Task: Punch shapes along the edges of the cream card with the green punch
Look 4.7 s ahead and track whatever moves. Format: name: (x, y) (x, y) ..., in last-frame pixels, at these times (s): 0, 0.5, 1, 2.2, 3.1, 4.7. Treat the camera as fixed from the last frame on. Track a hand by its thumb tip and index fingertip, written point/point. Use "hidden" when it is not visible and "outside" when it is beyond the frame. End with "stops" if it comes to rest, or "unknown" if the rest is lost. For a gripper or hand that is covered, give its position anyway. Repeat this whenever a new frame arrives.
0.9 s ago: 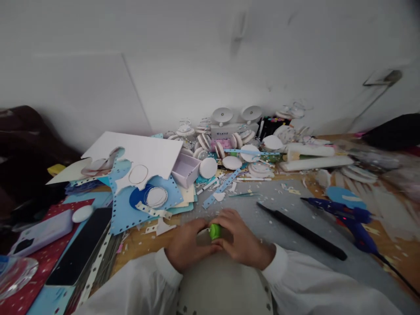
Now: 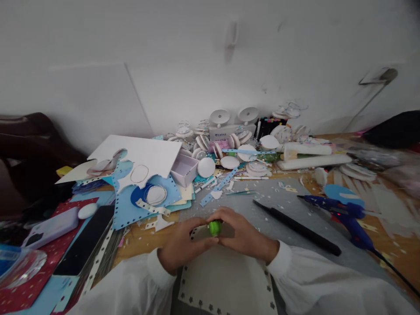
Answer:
green craft punch: (215, 228) (217, 235) (215, 231) (216, 240) (221, 221) (226, 215)
cream card with punched edges: (227, 277) (225, 271) (225, 269) (218, 271) (218, 262) (246, 262)
left hand: (215, 238)/(212, 226) (216, 244)/(213, 238) (215, 240)/(211, 240) (216, 247)/(216, 229) (207, 224)/(206, 239) (222, 286)/(222, 255)
right hand: (212, 240)/(209, 224) (226, 214)/(217, 215) (223, 222)/(219, 215) (216, 250)/(216, 237) (220, 231)/(218, 216) (225, 225)/(224, 211)

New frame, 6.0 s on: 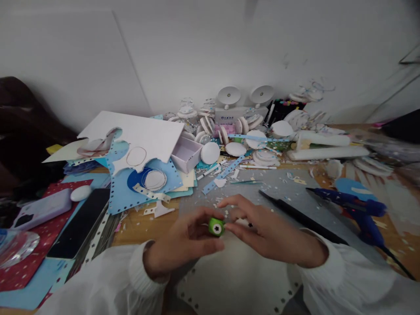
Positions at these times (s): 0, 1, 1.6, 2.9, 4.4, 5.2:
green craft punch: (216, 227) (213, 207) (216, 208) (217, 212) (217, 225) (217, 228)
cream card with punched edges: (238, 276) (234, 250) (234, 252) (239, 251) (240, 264) (235, 261)
left hand: (227, 243)/(225, 219) (210, 203)/(216, 202) (214, 208)/(219, 203) (219, 218)/(222, 208) (226, 234)/(220, 229) (226, 237)/(224, 227)
right hand: (227, 228)/(217, 209) (232, 207)/(239, 218) (235, 209)/(238, 217) (235, 211)/(242, 222) (227, 221)/(232, 233) (214, 239)/(219, 227)

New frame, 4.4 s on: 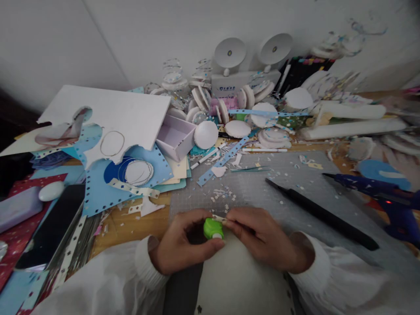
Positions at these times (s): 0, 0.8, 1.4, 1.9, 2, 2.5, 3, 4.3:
green craft punch: (213, 229) (213, 233) (211, 222) (208, 216) (208, 215) (208, 212) (211, 216) (214, 229)
cream card with punched edges: (243, 282) (237, 284) (244, 277) (244, 268) (244, 268) (239, 266) (239, 264) (242, 277)
left hand: (224, 242)/(217, 234) (224, 247)/(222, 231) (222, 233)/(217, 226) (215, 220)/(214, 220) (214, 220)/(213, 220) (210, 217)/(215, 212) (218, 231)/(217, 212) (221, 248)/(218, 224)
right hand: (225, 223)/(232, 237) (208, 254)/(216, 232) (224, 218)/(225, 225) (238, 204)/(241, 216) (239, 204)/(242, 216) (238, 204)/(241, 214) (242, 199)/(241, 208) (229, 214)/(231, 224)

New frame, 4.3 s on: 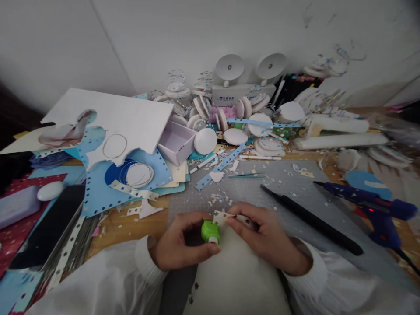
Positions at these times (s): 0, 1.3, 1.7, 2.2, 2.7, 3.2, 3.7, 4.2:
cream card with punched edges: (236, 278) (235, 274) (233, 275) (234, 277) (231, 279) (234, 284) (226, 286) (235, 282)
left hand: (217, 250)/(215, 227) (219, 247)/(213, 231) (219, 247)/(211, 232) (218, 246)/(213, 226) (217, 246)/(209, 238) (219, 247)/(214, 234) (221, 250)/(214, 244) (222, 237)/(216, 232)
right hand: (226, 218)/(227, 227) (224, 218)/(226, 227) (227, 215)/(227, 223) (227, 215)/(227, 222) (222, 218)/(223, 225) (216, 262)/(207, 220) (212, 249)/(207, 228) (218, 232)/(212, 210)

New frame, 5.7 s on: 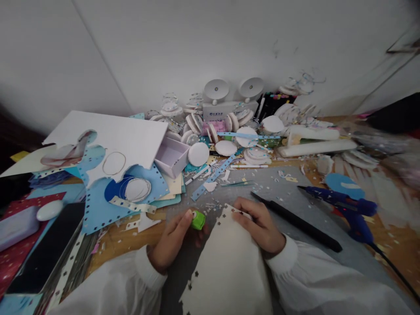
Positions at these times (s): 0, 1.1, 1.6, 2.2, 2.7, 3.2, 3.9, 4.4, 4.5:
green craft punch: (198, 220) (186, 208) (187, 209) (169, 205) (198, 266) (216, 281) (256, 226) (218, 224) (217, 228)
cream card with punched edges: (228, 267) (214, 271) (215, 269) (225, 285) outside outside outside (221, 301) (218, 292)
left hand: (194, 210)/(206, 228) (183, 195)/(204, 207) (185, 197)/(202, 210) (163, 198)/(179, 201) (207, 253)/(200, 265) (217, 250)/(213, 287) (212, 254)/(208, 233) (204, 242)/(205, 238) (207, 233)/(207, 229)
right hand: (232, 211)/(240, 223) (217, 222)/(205, 208) (222, 208)/(219, 202) (240, 220)/(238, 223) (225, 272)/(222, 267) (223, 276)/(228, 291) (248, 244)/(255, 216) (211, 242)/(209, 220) (211, 245)/(209, 223)

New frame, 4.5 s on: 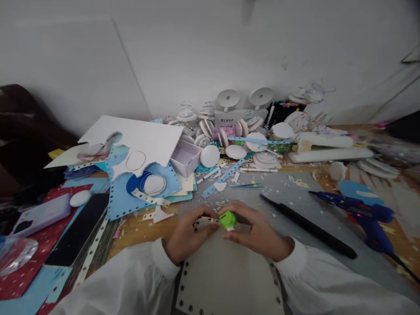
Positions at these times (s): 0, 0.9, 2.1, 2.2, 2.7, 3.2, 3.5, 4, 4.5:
green craft punch: (228, 220) (225, 226) (224, 230) (222, 230) (222, 231) (223, 227) (224, 224) (229, 220) (228, 227)
cream card with punched edges: (228, 273) (221, 270) (221, 277) (220, 277) (220, 279) (220, 273) (220, 271) stops
left hand: (217, 225)/(218, 222) (216, 224)/(216, 225) (226, 251)/(223, 220) (227, 250)/(222, 219) (228, 250)/(222, 221) (219, 228)/(221, 219) (217, 223)/(220, 218) (213, 221)/(217, 220) (213, 223)/(218, 224)
right hand: (222, 235)/(220, 216) (222, 242)/(218, 223) (222, 238)/(221, 231) (221, 238)/(221, 231) (224, 236)/(219, 230) (220, 238)/(218, 226) (219, 235)/(218, 222) (226, 229)/(222, 217) (224, 238)/(225, 227)

